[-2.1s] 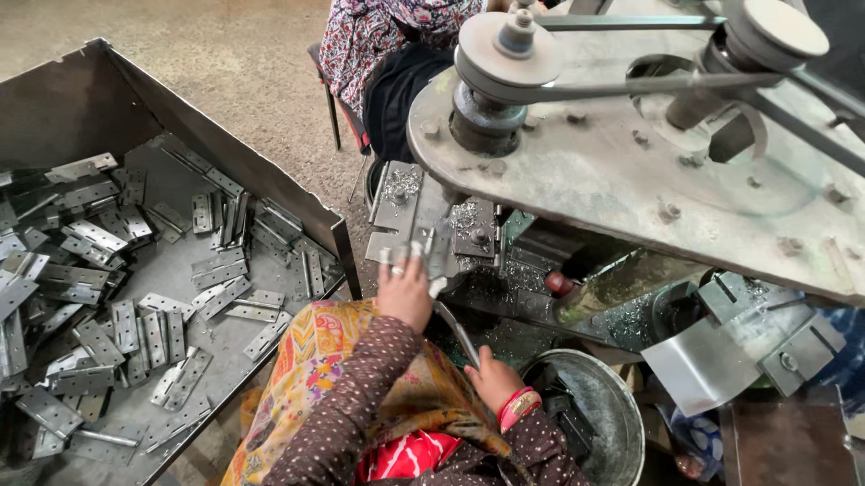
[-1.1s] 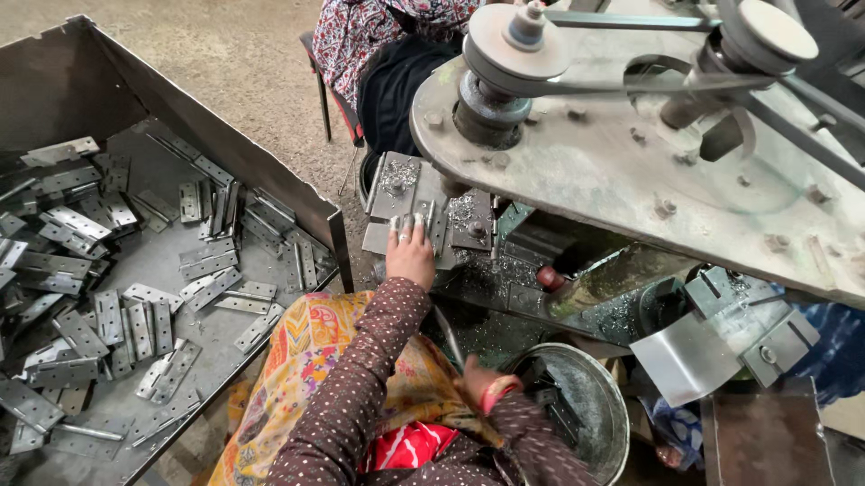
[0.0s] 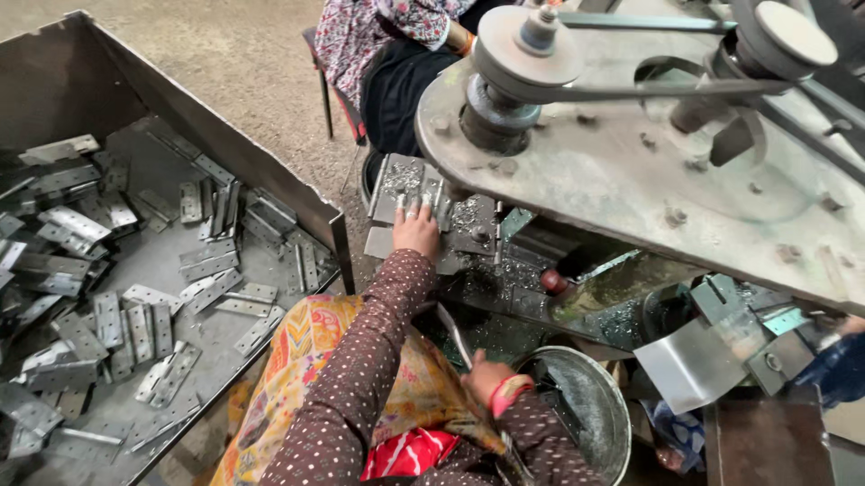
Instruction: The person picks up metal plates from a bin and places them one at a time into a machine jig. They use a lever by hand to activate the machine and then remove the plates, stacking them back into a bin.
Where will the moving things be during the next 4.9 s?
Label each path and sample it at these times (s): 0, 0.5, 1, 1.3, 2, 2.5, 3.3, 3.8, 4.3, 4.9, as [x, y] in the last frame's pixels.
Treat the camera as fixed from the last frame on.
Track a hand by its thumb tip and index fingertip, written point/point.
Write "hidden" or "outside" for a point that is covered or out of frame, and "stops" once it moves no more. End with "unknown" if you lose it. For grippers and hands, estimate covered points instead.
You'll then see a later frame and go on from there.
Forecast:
metal lever handle: [454, 335] [458, 336] [458, 339] [478, 326] [479, 324] [480, 329] [465, 334] [457, 349] stops
steel hinge plate: [426, 205] [427, 197] [439, 192] [439, 192] [439, 192] [439, 192] [439, 192] [439, 192] hidden hidden
steel hinge plate: [168, 374] [168, 374] [168, 374] [168, 374] [210, 338] [216, 355] [429, 249] [435, 233] [435, 224] [435, 210]
left hand: [435, 234]/[428, 228] [436, 240]/[429, 235] [397, 263]/[398, 251] [219, 346]/[217, 344] [230, 330]/[226, 320] [216, 353]/[209, 333] [441, 267]/[441, 249] [438, 262]/[435, 250] [436, 249]/[436, 240] [438, 238]/[435, 234]
right hand: [468, 380]/[485, 368] [468, 380]/[484, 366] [468, 376]/[483, 365] [483, 354]/[494, 343] [486, 353]/[497, 342] [485, 356]/[495, 346] [473, 367]/[486, 355] [463, 389]/[477, 383] [476, 376]/[490, 367] [469, 391]/[485, 375]

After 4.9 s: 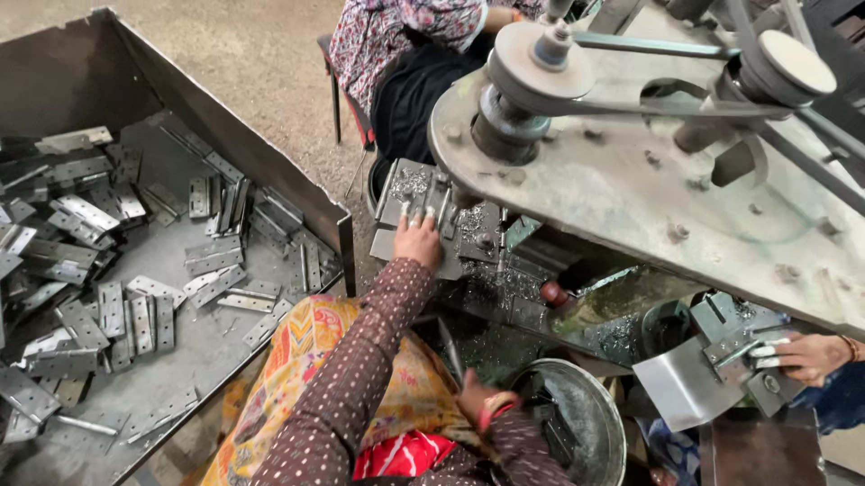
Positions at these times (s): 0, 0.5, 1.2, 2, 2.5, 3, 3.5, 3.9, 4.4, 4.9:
steel hinge plate: [432, 213] [433, 203] [445, 275] [433, 251] [432, 230] [431, 233] [438, 226] [435, 210] [434, 204] [447, 198]
left hand: [435, 242]/[431, 237] [439, 240]/[436, 237] [442, 292]/[440, 282] [430, 275]/[435, 247] [437, 255]/[434, 241] [431, 259]/[429, 237] [441, 247]/[437, 235] [432, 258]/[431, 247] [435, 252]/[434, 243] [426, 261]/[423, 250]
right hand: [460, 395]/[476, 380] [465, 384]/[479, 376] [468, 378]/[483, 369] [465, 376]/[481, 367] [455, 392]/[472, 376] [457, 389]/[474, 374] [460, 400]/[477, 390] [465, 396]/[481, 383] [463, 394]/[479, 381] [472, 385]/[487, 376]

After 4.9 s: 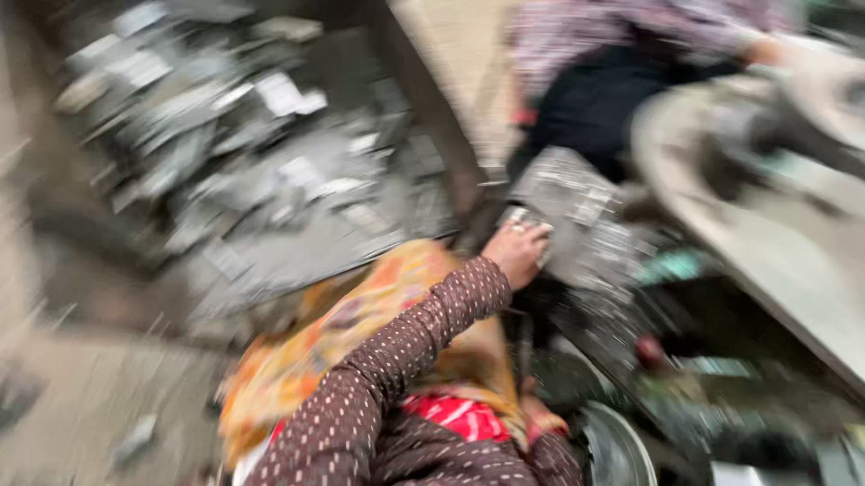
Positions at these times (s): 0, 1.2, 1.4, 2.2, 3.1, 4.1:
steel hinge plate: hidden [354, 233] [518, 200] [573, 241] [572, 240] [583, 218]
left hand: [540, 257]/[542, 246] [349, 239]/[354, 229] [475, 225]/[476, 219] [558, 263]/[555, 246] [549, 264]/[551, 248] [557, 246]/[558, 235]
right hand: [518, 392]/[536, 390] [524, 384]/[542, 382] [519, 387]/[537, 387] [520, 390]/[537, 388] [500, 401]/[517, 400] [516, 397]/[537, 387]

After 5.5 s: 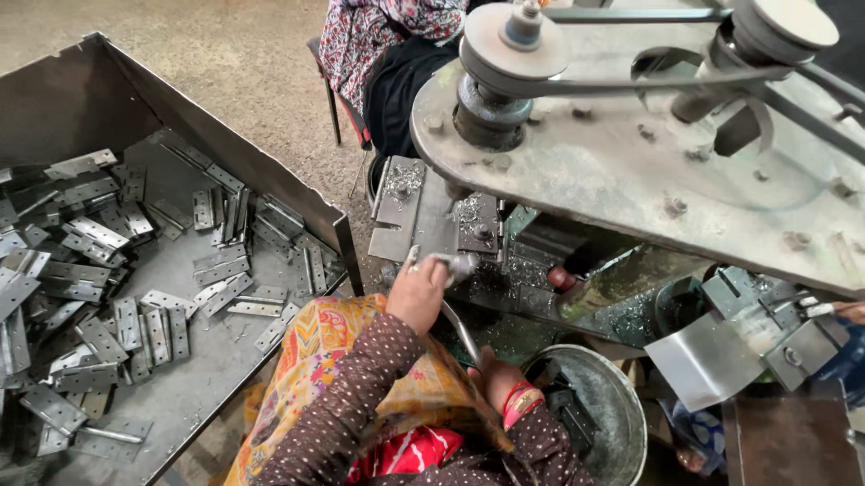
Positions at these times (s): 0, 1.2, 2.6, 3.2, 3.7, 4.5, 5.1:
metal lever handle: [461, 332] [456, 343] [460, 340] [463, 345] [477, 339] [488, 328] [473, 333]
steel hinge plate: [443, 265] [421, 228] [427, 210] [429, 204] [440, 197] stops
steel hinge plate: hidden hidden hidden hidden hidden [208, 341] [417, 255]
left hand: [440, 279]/[443, 266] [427, 256]/[424, 241] [430, 248]/[430, 237] [434, 241]/[432, 229] [369, 256]/[368, 243] [219, 363]/[201, 351] [422, 277]/[425, 256]
right hand: [473, 370]/[486, 361] [465, 389]/[483, 364] [477, 385]/[490, 368] [474, 391]/[489, 374] [485, 374]/[497, 361] [490, 354]/[501, 344] [484, 366]/[497, 355]

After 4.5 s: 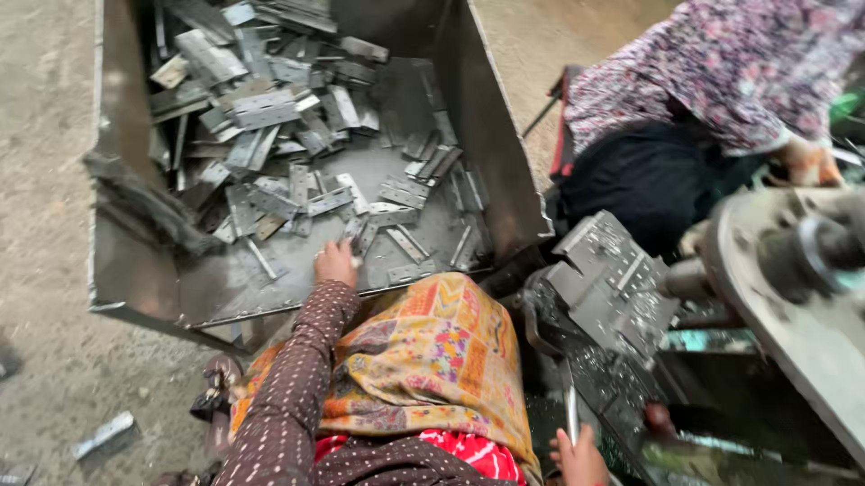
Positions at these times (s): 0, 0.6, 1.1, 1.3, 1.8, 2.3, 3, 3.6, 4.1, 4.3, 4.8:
metal lever handle: [569, 402] [550, 395] [548, 397] [550, 400] [522, 399] [519, 400] [525, 399] [524, 400] [546, 397] stops
steel hinge plate: [354, 238] [574, 301] [586, 298] [595, 288] [600, 289] [603, 284] [612, 275] [616, 265] [600, 343] [627, 307] [590, 304]
left hand: [349, 260]/[345, 241] [565, 322]/[579, 306] [579, 320]/[585, 303] [583, 317]/[586, 301] [588, 316]/[590, 302] [589, 319]/[585, 304] [589, 308]/[585, 303] [596, 297]/[598, 292] [589, 354]/[594, 345] [621, 326]/[622, 317] [571, 324]/[585, 305]
right hand: [557, 425]/[569, 424] [542, 430]/[559, 431] [539, 430]/[555, 433] [540, 429]/[556, 433] [506, 439]/[519, 446] [507, 439]/[523, 443] [508, 439]/[521, 444] [519, 426]/[524, 442] [536, 432]/[553, 435] stops

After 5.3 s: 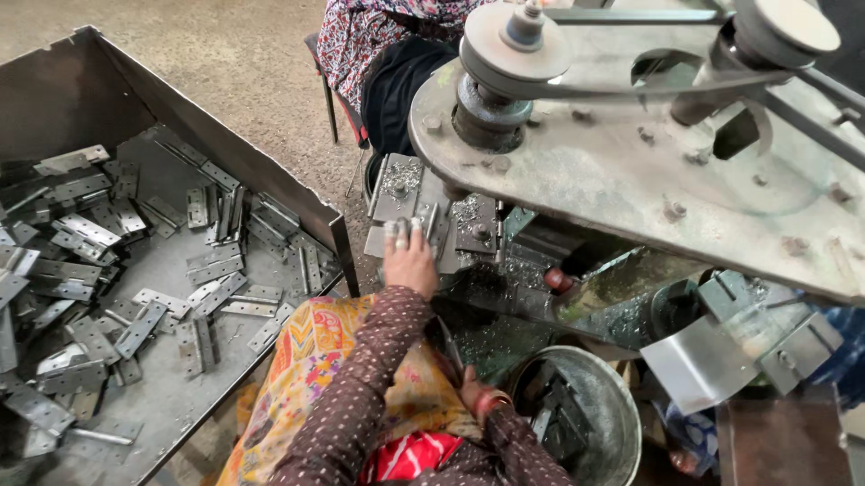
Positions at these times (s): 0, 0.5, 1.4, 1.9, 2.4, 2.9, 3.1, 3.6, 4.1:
metal lever handle: [450, 346] [456, 345] [453, 347] [452, 350] [471, 331] [478, 335] [472, 336] [463, 339] [457, 344]
steel hinge plate: [423, 227] [425, 219] [422, 202] [422, 196] hidden hidden hidden hidden hidden
steel hinge plate: [196, 347] [196, 347] [196, 347] [196, 347] [196, 347] [219, 327] [275, 255] [421, 261] [427, 238]
left hand: [431, 256]/[426, 235] [430, 248]/[428, 236] [424, 245]/[424, 233] [429, 247]/[431, 234] [316, 248]/[300, 236] [212, 338]/[208, 329] [274, 288]/[269, 256] [428, 288]/[422, 262] [429, 260]/[427, 246]
right hand: [459, 374]/[473, 384] [466, 383]/[482, 375] [465, 383]/[479, 377] [458, 393]/[474, 383] [480, 364]/[491, 355] [485, 369]/[498, 356] [480, 369]/[494, 359] [472, 373]/[488, 366] [471, 385]/[484, 375]

